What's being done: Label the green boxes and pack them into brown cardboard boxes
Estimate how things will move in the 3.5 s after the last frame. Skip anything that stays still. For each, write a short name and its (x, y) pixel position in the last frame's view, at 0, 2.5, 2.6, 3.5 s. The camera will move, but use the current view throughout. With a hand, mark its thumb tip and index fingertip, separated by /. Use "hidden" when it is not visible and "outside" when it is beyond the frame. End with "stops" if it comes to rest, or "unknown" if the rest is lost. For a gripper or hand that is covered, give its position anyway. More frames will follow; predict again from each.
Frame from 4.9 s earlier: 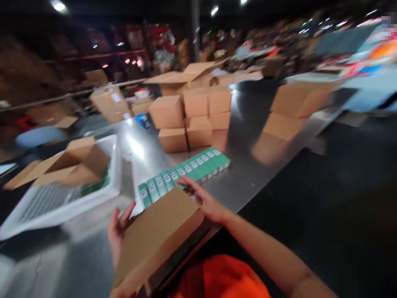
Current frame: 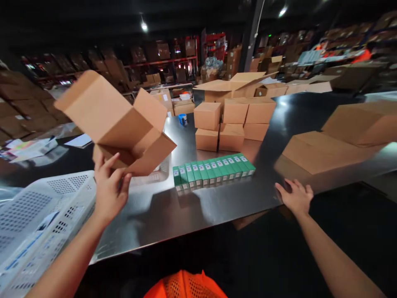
brown cardboard box with flap lid: (127, 137) hidden hidden (173, 146)
bunch of four green boxes: (187, 176) hidden hidden (166, 173)
bunch of four green boxes: (214, 171) hidden hidden (195, 173)
bunch of four green boxes: (241, 166) (235, 186) (237, 185) (244, 178)
right hand: (278, 182)/(285, 181) (232, 194)/(252, 187) (233, 197)/(252, 188) (244, 174)/(256, 169)

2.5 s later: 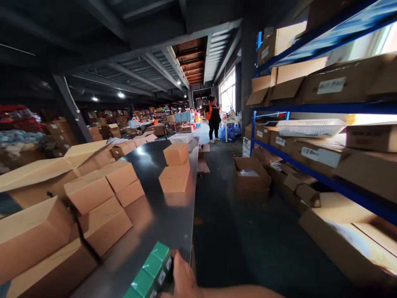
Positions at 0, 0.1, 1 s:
bunch of four green boxes: (152, 269) (153, 266) (151, 254)
right hand: outside/(164, 251) outside/(165, 254) (147, 257)/(152, 235)

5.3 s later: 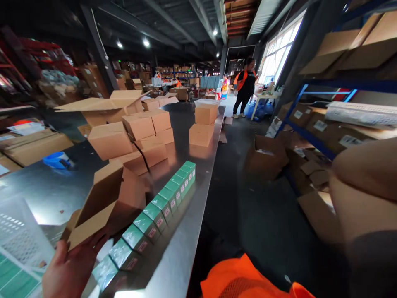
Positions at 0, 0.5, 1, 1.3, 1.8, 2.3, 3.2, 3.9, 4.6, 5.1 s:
brown cardboard box with flap lid: (110, 207) (110, 204) (110, 200) (104, 202) (106, 201) (108, 199) (112, 199) (113, 200) (115, 194) (112, 201)
bunch of four green boxes: (127, 247) (127, 247) (127, 247) (123, 248) (92, 238) (110, 193) (116, 198) (117, 197) (120, 196) (115, 200)
bunch of four green boxes: (164, 204) (164, 204) (164, 204) (164, 204) (164, 204) (164, 204) (163, 200) (89, 175) (110, 190) (109, 191)

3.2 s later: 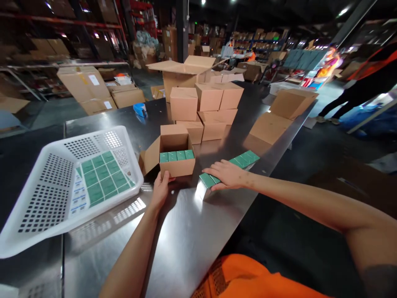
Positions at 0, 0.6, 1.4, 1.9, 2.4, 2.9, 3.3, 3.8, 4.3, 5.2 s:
brown cardboard box with flap lid: (176, 156) (176, 157) (178, 153) (175, 157) (176, 155) (176, 156) (178, 155) (178, 156) (197, 179) (218, 202)
bunch of four green boxes: (177, 156) (178, 156) (180, 156) (175, 157) (178, 156) (179, 156) (179, 156) (180, 157) (195, 183) hidden
bunch of four green boxes: (215, 178) (171, 129) (176, 148) (175, 148) (174, 148) (174, 146) (177, 146) (178, 146) (193, 173) hidden
bunch of four green boxes: (245, 161) (245, 161) (245, 161) (236, 169) (223, 146) (166, 130) (178, 130) (177, 138) (187, 162) hidden
left hand: (168, 170)/(169, 171) (168, 170)/(172, 171) (169, 169)/(171, 170) (169, 171)/(171, 174) (168, 170)/(173, 174) (168, 170)/(174, 172) (167, 169)/(172, 171) (154, 171)/(170, 171) unknown
right hand: (208, 190)/(202, 171) (163, 127)/(167, 114) (160, 150)/(164, 144) (238, 173)/(225, 156) (220, 153)/(216, 138) (155, 131)/(162, 116) (165, 127)/(170, 117) (197, 121)/(189, 122) (227, 170)/(211, 164) (245, 223)/(239, 214)

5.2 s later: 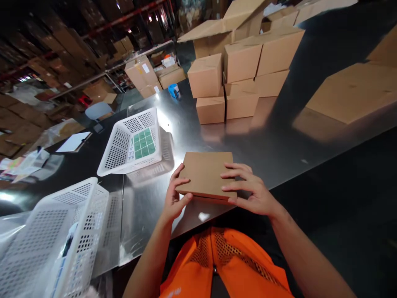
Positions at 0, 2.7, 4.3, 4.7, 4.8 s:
brown cardboard box with flap lid: (207, 175) (289, 144) (396, 51) stops
right hand: (227, 199)/(222, 190) (364, 142)/(368, 146) unknown

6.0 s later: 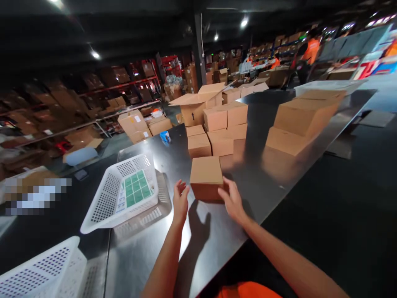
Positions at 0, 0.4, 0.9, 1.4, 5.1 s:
brown cardboard box with tuck lid: (207, 178) (204, 188) (208, 202) (206, 228) (179, 140)
left hand: (184, 185)/(181, 179) (205, 198)/(195, 171) (217, 215)/(207, 179) (176, 179)/(182, 173) (131, 182)/(134, 170)
right hand: (218, 192)/(218, 182) (210, 252)/(206, 232) (219, 251)/(220, 233) (245, 228)/(247, 219) (202, 147)/(200, 134)

